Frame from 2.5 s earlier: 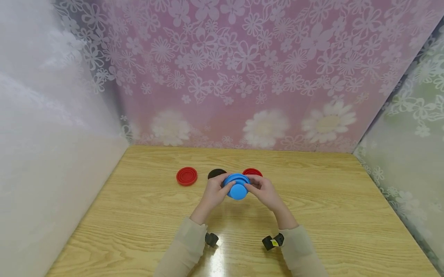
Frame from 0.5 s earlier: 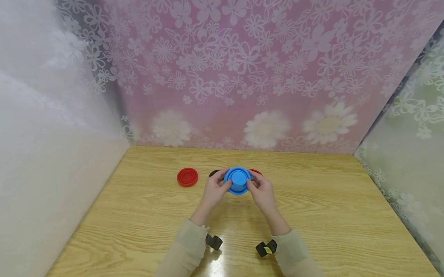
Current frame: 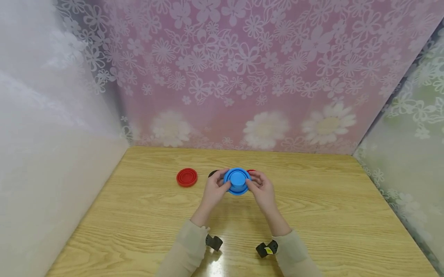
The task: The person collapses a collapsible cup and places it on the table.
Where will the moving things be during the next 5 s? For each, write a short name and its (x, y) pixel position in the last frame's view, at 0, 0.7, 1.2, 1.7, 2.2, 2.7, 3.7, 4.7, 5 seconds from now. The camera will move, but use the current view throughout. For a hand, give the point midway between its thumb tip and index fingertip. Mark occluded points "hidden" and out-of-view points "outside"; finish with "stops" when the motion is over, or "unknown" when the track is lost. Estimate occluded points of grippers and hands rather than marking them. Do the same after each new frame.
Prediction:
blue collapsible cup: (237, 182) (243, 190) (241, 185) (236, 179) (238, 185) (241, 188) (237, 190) (237, 189) (235, 186)

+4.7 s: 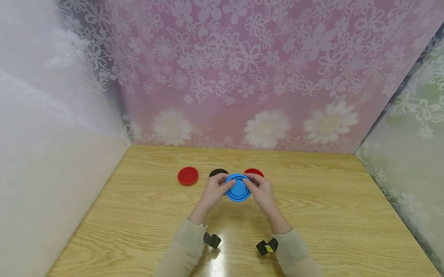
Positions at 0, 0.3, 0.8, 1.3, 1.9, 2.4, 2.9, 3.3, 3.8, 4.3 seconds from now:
blue collapsible cup: (238, 188) (237, 185) (238, 181) (237, 181) (238, 180) (238, 180) (239, 179) (251, 176) (274, 173) (283, 178)
left hand: (239, 179) (236, 177) (233, 178) (232, 180) (232, 179) (231, 176) (232, 177) (245, 173) (269, 170) (280, 178)
right hand: (247, 177) (249, 177) (251, 178) (252, 178) (252, 177) (254, 176) (255, 175) (266, 174) (290, 172) (298, 176)

